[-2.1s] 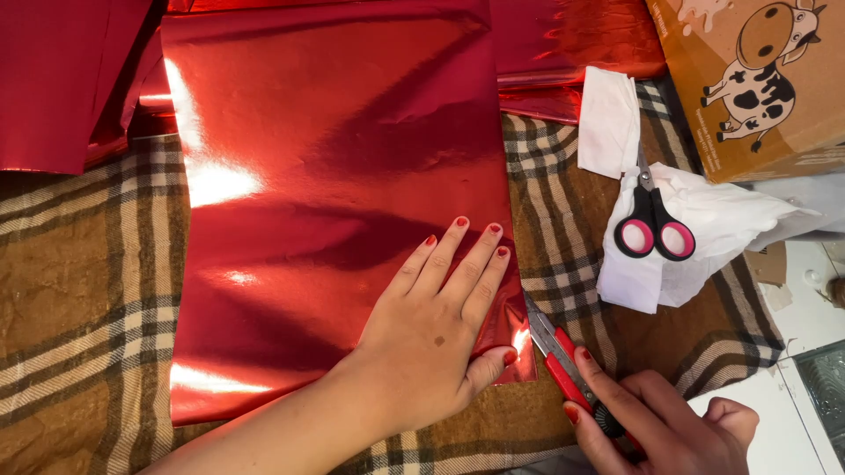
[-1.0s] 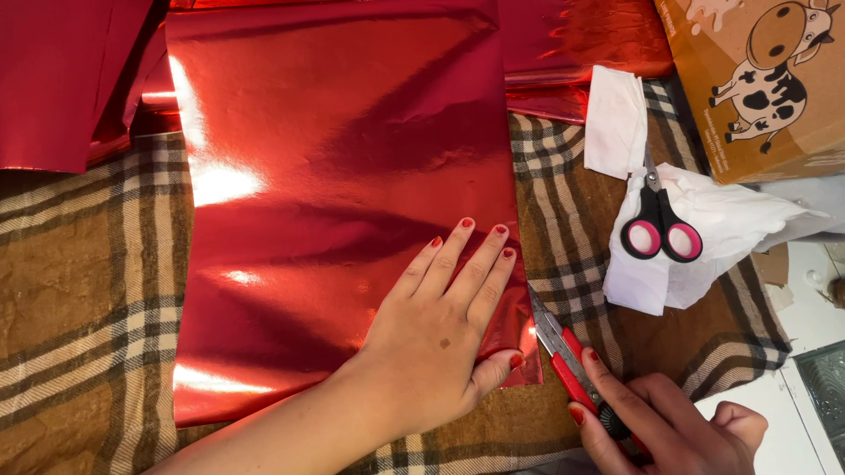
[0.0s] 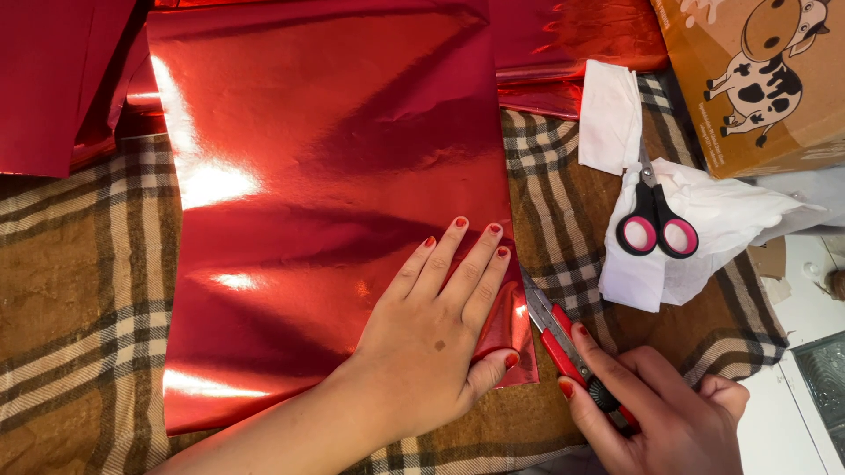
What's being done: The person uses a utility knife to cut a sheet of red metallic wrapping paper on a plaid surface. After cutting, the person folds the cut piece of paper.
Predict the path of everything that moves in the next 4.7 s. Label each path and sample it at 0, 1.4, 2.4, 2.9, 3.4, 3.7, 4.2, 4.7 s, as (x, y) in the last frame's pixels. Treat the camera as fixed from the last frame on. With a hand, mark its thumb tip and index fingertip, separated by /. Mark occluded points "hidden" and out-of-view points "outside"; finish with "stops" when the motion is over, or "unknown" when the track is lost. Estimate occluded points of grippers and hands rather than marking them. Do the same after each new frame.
red utility knife: (564, 348) (585, 353) (582, 371) (564, 335) (563, 339) (563, 335) (557, 322) (554, 313)
right hand: (583, 373)/(580, 332) (605, 375)/(600, 336) (592, 396)/(593, 350) (582, 365)/(575, 318) (581, 370)/(581, 321) (577, 366)/(578, 317) (568, 352)/(569, 305) (563, 345)/(562, 296)

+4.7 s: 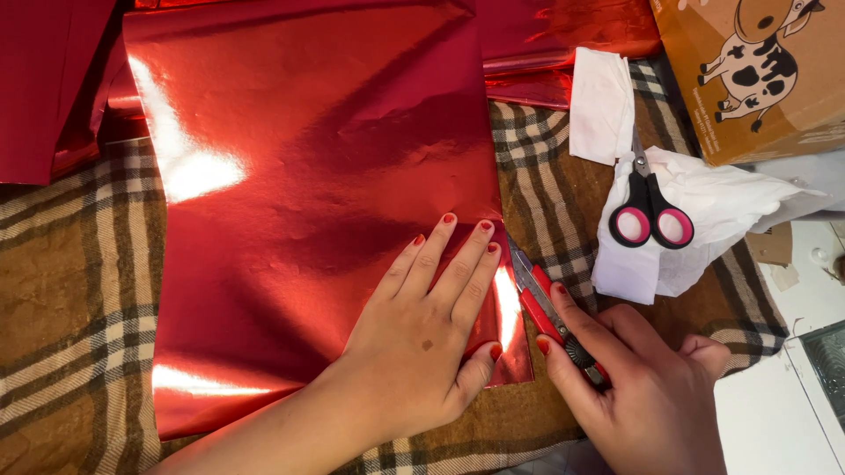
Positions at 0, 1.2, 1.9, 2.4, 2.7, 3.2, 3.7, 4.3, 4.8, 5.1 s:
red utility knife: (545, 307) (558, 326) (558, 328) (556, 328) (552, 323) (548, 314) (551, 316) (547, 308) stops
left hand: (498, 350)/(495, 248) (423, 340)/(449, 279) (495, 276)/(499, 179) (498, 290)/(487, 173) stops
right hand: (555, 340)/(554, 290) (573, 356)/(568, 308) (570, 360)/(567, 309) (573, 359)/(570, 311) (566, 354)/(566, 308) (554, 342)/(557, 297) (560, 345)/(562, 298) (556, 342)/(561, 296) (552, 336)/(555, 287) (551, 337)/(558, 289)

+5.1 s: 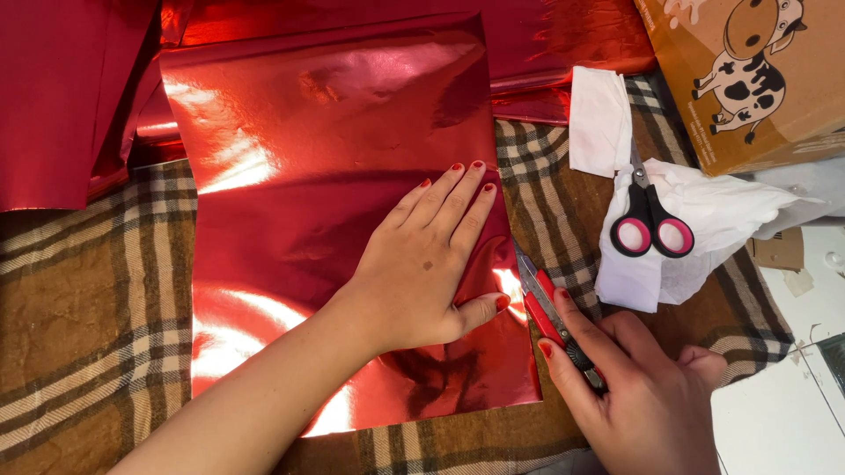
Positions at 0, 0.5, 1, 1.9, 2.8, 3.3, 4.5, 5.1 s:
red utility knife: (548, 313) (548, 311) (544, 297) (544, 291) (543, 283) (545, 295) (545, 314) (546, 333)
folded sheet of red metallic wrapping paper: (347, 228) (345, 228) (347, 229) (346, 228) (347, 229) (349, 242) (341, 277) (346, 310)
left hand: (504, 301)/(491, 190) (503, 301)/(490, 190) (503, 302)/(491, 190) (502, 302)/(492, 190) (504, 307)/(493, 193) (506, 318)/(498, 203) (498, 333)/(468, 261) (485, 384)/(459, 312)
right hand: (556, 345)/(562, 298) (560, 344)/(561, 298) (551, 336)/(556, 285) (553, 328)/(557, 279) (547, 317)/(553, 270) (554, 327)/(558, 279) (552, 352)/(554, 302) (555, 371)/(555, 320)

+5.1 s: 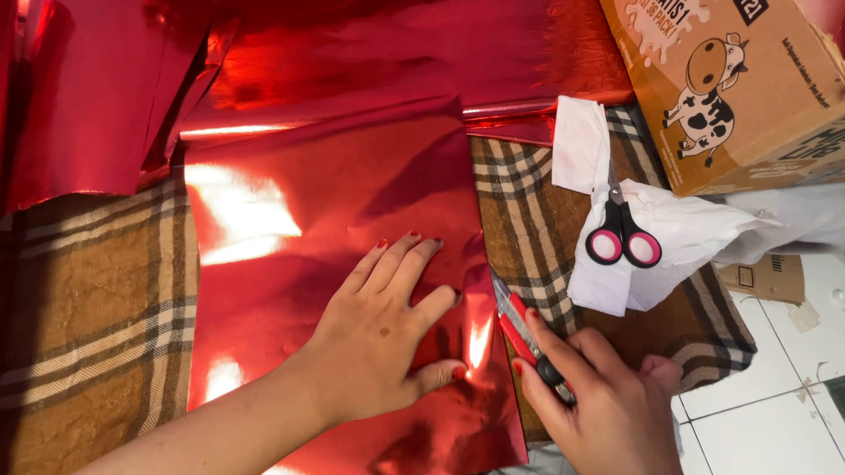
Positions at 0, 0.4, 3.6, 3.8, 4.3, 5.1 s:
red utility knife: (522, 330) (526, 341) hidden (531, 348) (530, 349) (524, 328)
folded sheet of red metallic wrapping paper: (343, 297) (348, 300) (351, 281) (350, 283) (347, 281) (341, 300)
left hand: (463, 371)/(443, 305) (456, 395)/(469, 257) (443, 337)/(477, 281) (444, 354)/(477, 282) (443, 372)/(477, 282) (443, 382)/(475, 288)

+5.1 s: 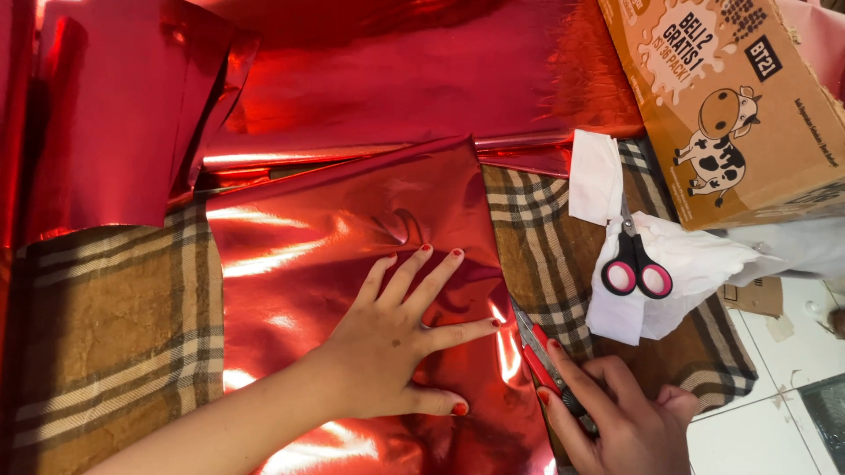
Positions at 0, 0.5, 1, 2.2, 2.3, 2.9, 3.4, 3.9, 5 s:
red utility knife: (544, 360) (580, 356) (562, 370) (583, 368) (573, 379) (543, 358) (543, 357) (540, 351) (538, 346)
left hand: (465, 412)/(501, 324) (467, 411)/(499, 325) (460, 400)/(492, 325) (448, 386)/(476, 287) (449, 386)/(476, 287) (448, 424)/(489, 310) (450, 423)/(490, 308) (448, 423)/(488, 310) (445, 428)/(491, 308)
right hand: (561, 392)/(555, 348) (587, 383)/(588, 342) (578, 394)/(574, 353) (595, 395)/(597, 350) (587, 404)/(586, 355) (563, 385)/(555, 341) (564, 383)/(553, 344) (557, 381)/(553, 341) (555, 376)/(551, 332)

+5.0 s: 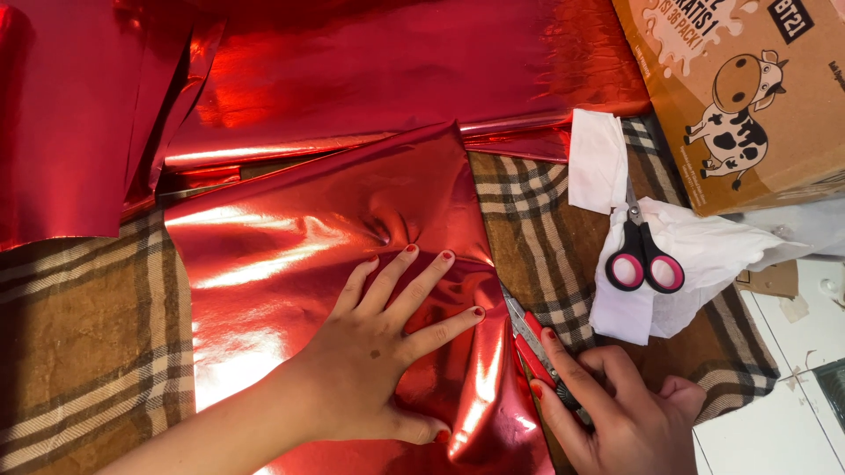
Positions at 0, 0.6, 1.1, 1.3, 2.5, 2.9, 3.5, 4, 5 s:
red utility knife: (536, 350) (538, 354) (544, 357) (549, 365) (539, 358) (566, 361) (563, 369) (549, 365) (556, 371)
left hand: (438, 439)/(481, 314) (457, 399)/(478, 311) (455, 406)/(474, 292) (453, 412)/(469, 292) (456, 414)/(495, 315) (455, 414)/(492, 316) (451, 404)/(491, 312) (454, 405)/(492, 313) (449, 396)/(483, 298)
right hand: (555, 382)/(550, 335) (560, 380)/(552, 340) (564, 383)/(555, 339) (569, 385)/(558, 346) (561, 386)/(553, 342) (590, 380)/(582, 344) (582, 382)/(578, 349) (563, 391)/(557, 353) (570, 395)/(568, 354)

